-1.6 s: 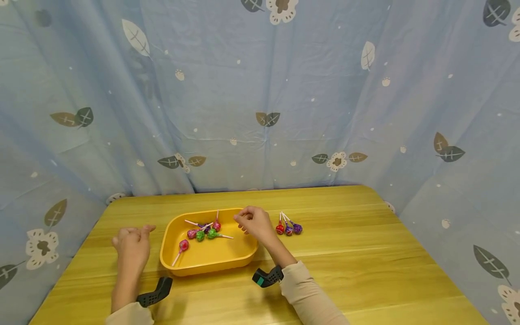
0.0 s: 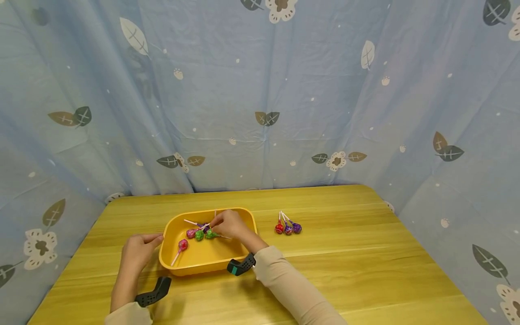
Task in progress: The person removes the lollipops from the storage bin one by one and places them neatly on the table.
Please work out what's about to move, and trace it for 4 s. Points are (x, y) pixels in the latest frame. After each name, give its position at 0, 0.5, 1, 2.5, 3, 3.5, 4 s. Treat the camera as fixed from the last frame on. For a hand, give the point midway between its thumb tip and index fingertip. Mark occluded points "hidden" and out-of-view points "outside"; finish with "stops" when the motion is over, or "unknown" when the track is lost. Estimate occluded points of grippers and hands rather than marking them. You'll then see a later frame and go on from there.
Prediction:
green lollipop: (210, 235) (208, 235) hidden (234, 229) (245, 225) (255, 219) (269, 217)
right hand: (208, 230) (205, 234) (204, 240) (230, 222) (243, 218) (255, 214) (269, 212)

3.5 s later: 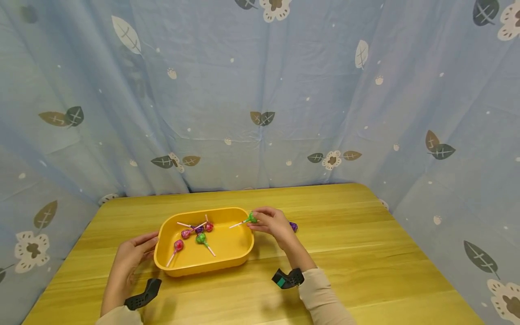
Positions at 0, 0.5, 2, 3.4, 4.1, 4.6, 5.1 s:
green lollipop: (251, 218) (265, 216) (301, 219) (298, 223) stops
right hand: (250, 213) (265, 211) (302, 216) (298, 222) (299, 222) (299, 222) (303, 218)

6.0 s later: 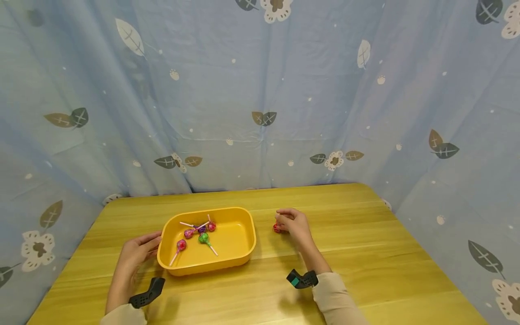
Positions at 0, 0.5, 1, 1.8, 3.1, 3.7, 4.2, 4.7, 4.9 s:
green lollipop: (204, 238) (204, 238) (204, 238) (204, 238) (201, 245) (204, 239) (215, 230) (232, 224) (239, 223)
right hand: (274, 214) (244, 218) (221, 222) (202, 227) (197, 242) (199, 235) (211, 225) (230, 220) (237, 220)

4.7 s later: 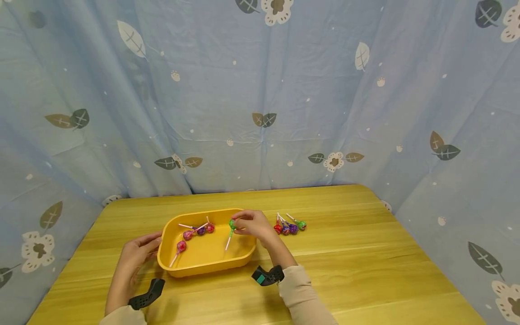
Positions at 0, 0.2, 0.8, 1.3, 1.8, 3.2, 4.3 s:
green lollipop: (232, 225) (239, 224) (256, 221) (276, 212) (299, 209) (308, 220) (308, 224)
right hand: (230, 221) (237, 221) (255, 217) (275, 208) (299, 205) (311, 218) (308, 221)

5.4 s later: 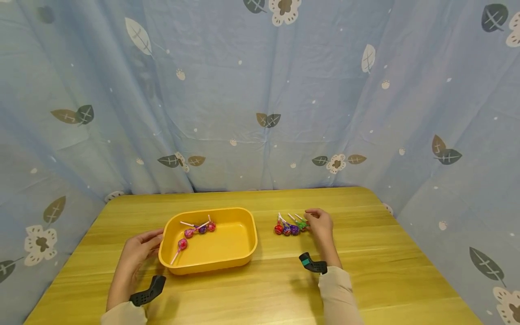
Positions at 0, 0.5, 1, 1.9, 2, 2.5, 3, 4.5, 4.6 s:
right hand: (303, 213) (277, 212) (249, 212) (215, 219) (212, 219) (195, 226) (183, 239) (171, 247) (170, 248)

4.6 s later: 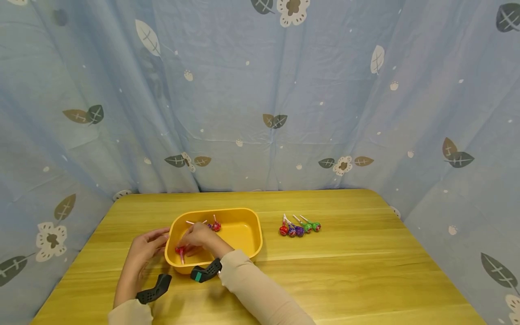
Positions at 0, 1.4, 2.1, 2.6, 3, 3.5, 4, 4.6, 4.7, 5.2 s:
pink lollipop: (182, 250) (210, 233) (233, 228) (246, 222) (251, 219) (263, 215) (284, 212) (299, 214) (304, 215) (318, 217)
right hand: (176, 247) (205, 227) (231, 224) (244, 217) (251, 216) (262, 212) (283, 209) (299, 211) (303, 212) (318, 215)

